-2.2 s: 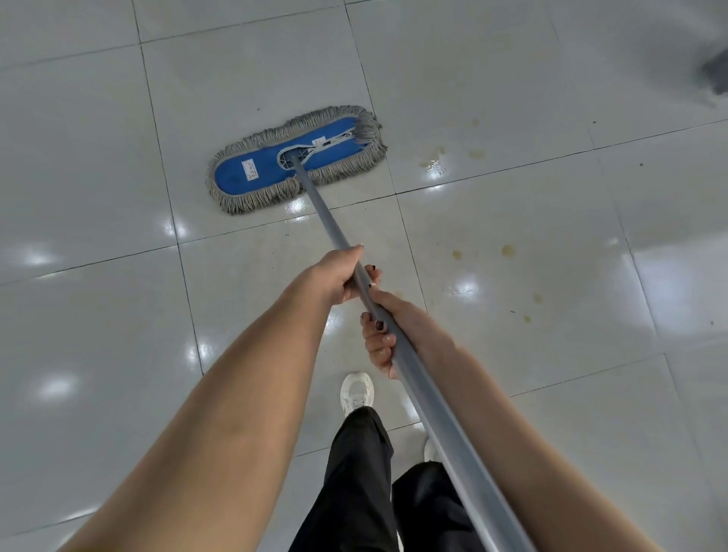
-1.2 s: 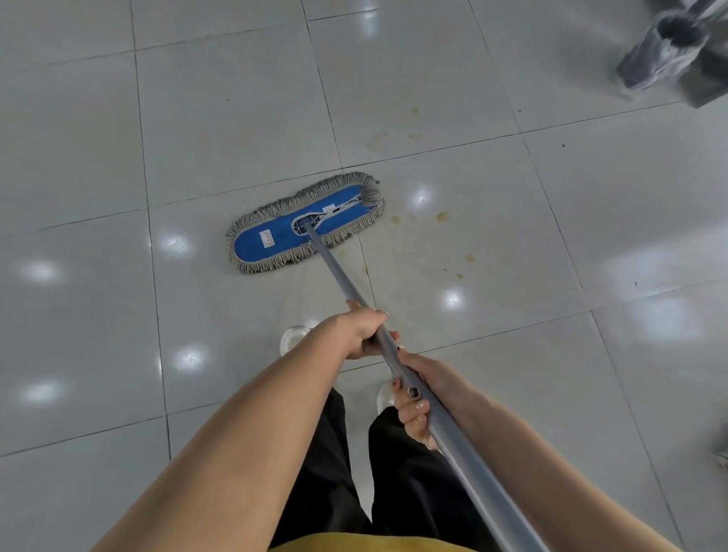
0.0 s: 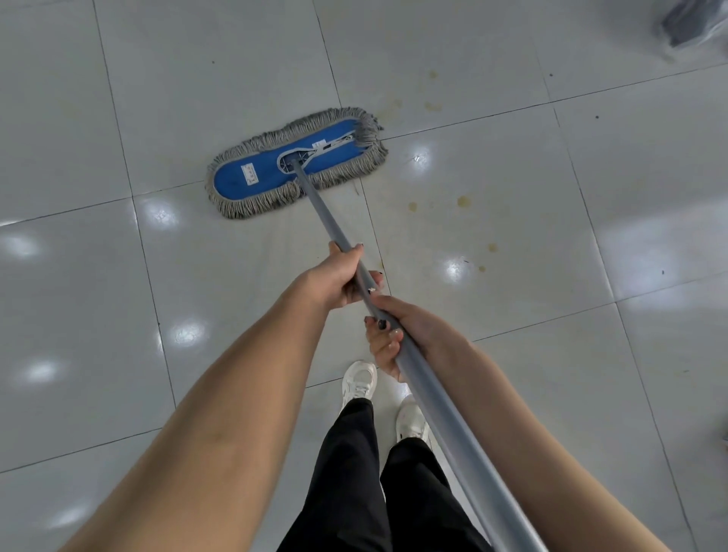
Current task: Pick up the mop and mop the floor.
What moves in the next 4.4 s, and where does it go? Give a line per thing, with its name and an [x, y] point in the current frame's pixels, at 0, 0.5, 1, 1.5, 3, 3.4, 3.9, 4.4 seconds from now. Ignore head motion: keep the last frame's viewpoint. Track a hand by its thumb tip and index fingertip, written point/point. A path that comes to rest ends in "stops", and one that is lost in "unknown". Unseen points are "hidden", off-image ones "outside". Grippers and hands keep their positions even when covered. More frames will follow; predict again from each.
blue flat mop with grey pole: [296, 164] [331, 214] [456, 370] [549, 473] [432, 140] [488, 195] [650, 345] [687, 354]
left hand: [362, 245]/[357, 253] [390, 305]/[382, 300] [498, 440]/[488, 424] [601, 549]/[561, 508] [464, 248]/[444, 236] [506, 302]/[482, 283] [645, 450]/[608, 415] [679, 462]/[632, 421]
right hand: [362, 295]/[371, 324] [401, 374]/[417, 412] outside outside [501, 280]/[512, 318] [561, 362]/[577, 409] outside outside

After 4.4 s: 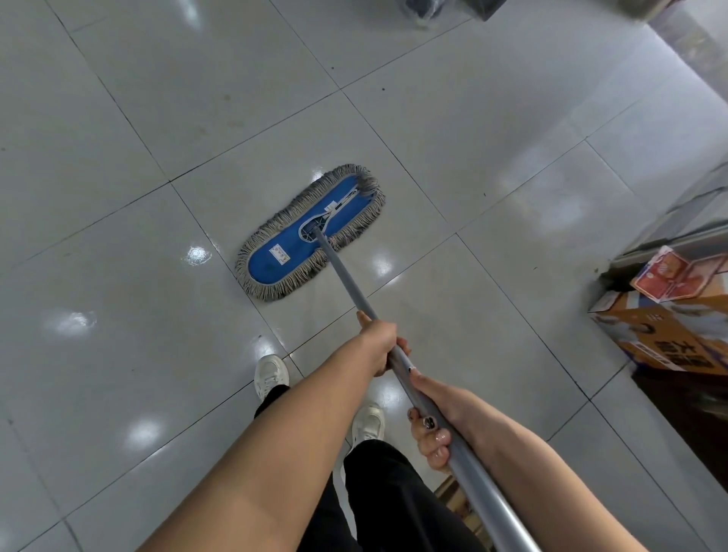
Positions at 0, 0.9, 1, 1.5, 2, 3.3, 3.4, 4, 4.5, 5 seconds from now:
blue flat mop with grey pole: [313, 230] [205, 30] [199, 21] [199, 45] [213, 141] outside outside outside outside outside
left hand: [389, 327]/[364, 312] [275, 134]/[264, 134] [268, 122]/[257, 124] [273, 156]/[264, 157] [303, 236]/[290, 240] [163, 14]/[162, 21] outside/[160, 3] outside outside outside
right hand: [402, 371]/[417, 420] [250, 119]/[246, 137] [242, 107]/[236, 124] [239, 140]/[241, 162] [283, 251]/[300, 280] outside outside outside outside outside

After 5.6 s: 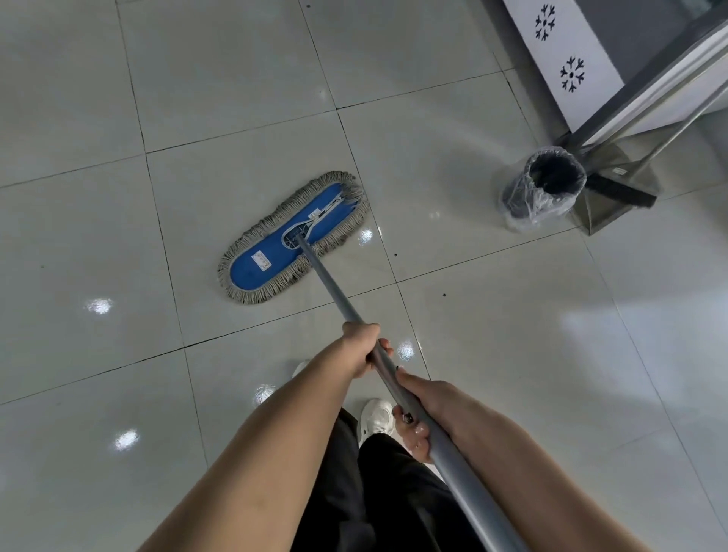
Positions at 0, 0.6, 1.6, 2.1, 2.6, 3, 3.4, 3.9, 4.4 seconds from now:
blue flat mop with grey pole: [297, 237] [229, 134] [208, 113] [150, 71] [166, 71] [121, 53] [99, 19] outside outside
left hand: [376, 327]/[372, 329] [320, 224]/[319, 229] [326, 150]/[329, 154] [278, 54]/[286, 64] [234, 22]/outside outside outside outside outside
right hand: [387, 371]/[396, 418] [306, 227]/[305, 254] [331, 120]/[325, 129] outside outside outside outside outside outside

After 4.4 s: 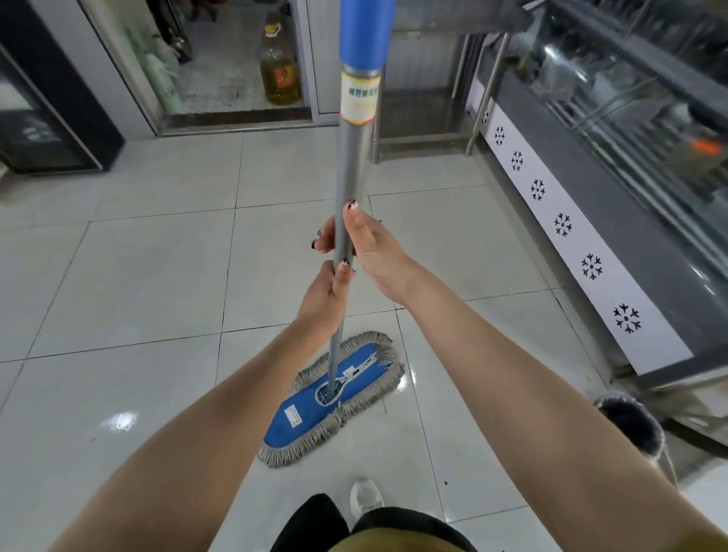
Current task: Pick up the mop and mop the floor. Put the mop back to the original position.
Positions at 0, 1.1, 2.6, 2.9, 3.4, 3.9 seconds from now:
blue flat mop with grey pole: [330, 392] [209, 490] outside outside outside outside
left hand: [344, 259]/[351, 272] [372, 261]/[366, 300] unknown
right hand: [339, 200]/[322, 242] [379, 103]/[330, 193] unknown

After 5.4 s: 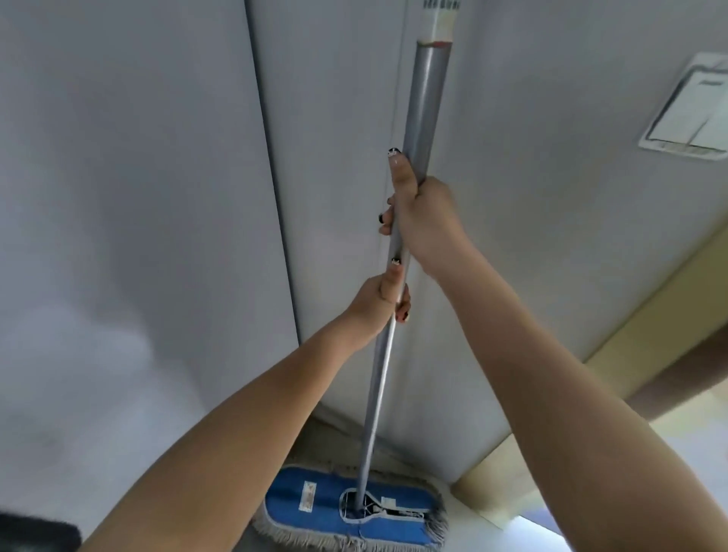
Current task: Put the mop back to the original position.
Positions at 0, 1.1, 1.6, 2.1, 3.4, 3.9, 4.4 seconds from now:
blue flat mop with grey pole: [358, 505] [371, 416] [359, 396] [341, 392] [369, 486] stops
left hand: [400, 251]/[405, 302] [389, 253]/[397, 291] [384, 252]/[395, 285] [336, 248]/[338, 281] [278, 259]/[277, 255] [165, 301]/[162, 284] outside
right hand: [391, 150]/[387, 202] [386, 183]/[385, 211] [368, 207]/[370, 229] [309, 221]/[319, 227] [304, 247]/[323, 235] [205, 284]/[226, 251] [122, 494]/[128, 412]

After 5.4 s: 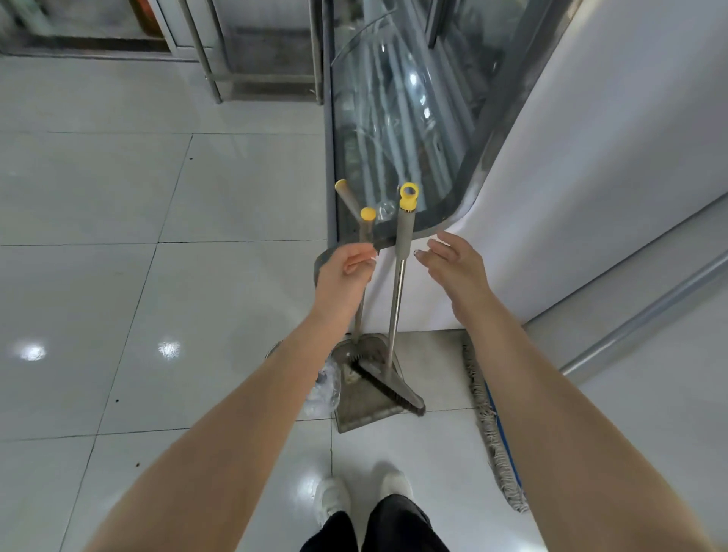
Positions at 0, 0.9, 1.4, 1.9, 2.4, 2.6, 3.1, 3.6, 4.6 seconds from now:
grey broom with yellow hanging loop: [398, 290] [396, 292] [402, 288] [375, 256] [372, 248] [373, 250] [391, 250] [395, 262] [399, 277]
left hand: [368, 266]/[374, 250] [380, 268]/[384, 253] [374, 264]/[380, 252] [347, 242]/[350, 230] [360, 253]/[354, 232] [366, 254]/[362, 229] [387, 257]/[370, 232] [384, 255]/[368, 233] [376, 283]/[364, 262]
right hand: [414, 253]/[434, 234] [394, 225]/[398, 217] [414, 219]/[409, 207] [382, 162]/[372, 148] [373, 152]/[370, 135] [385, 155]/[387, 138] [382, 155]/[386, 144] [356, 217]/[361, 180] [361, 241]/[356, 207]

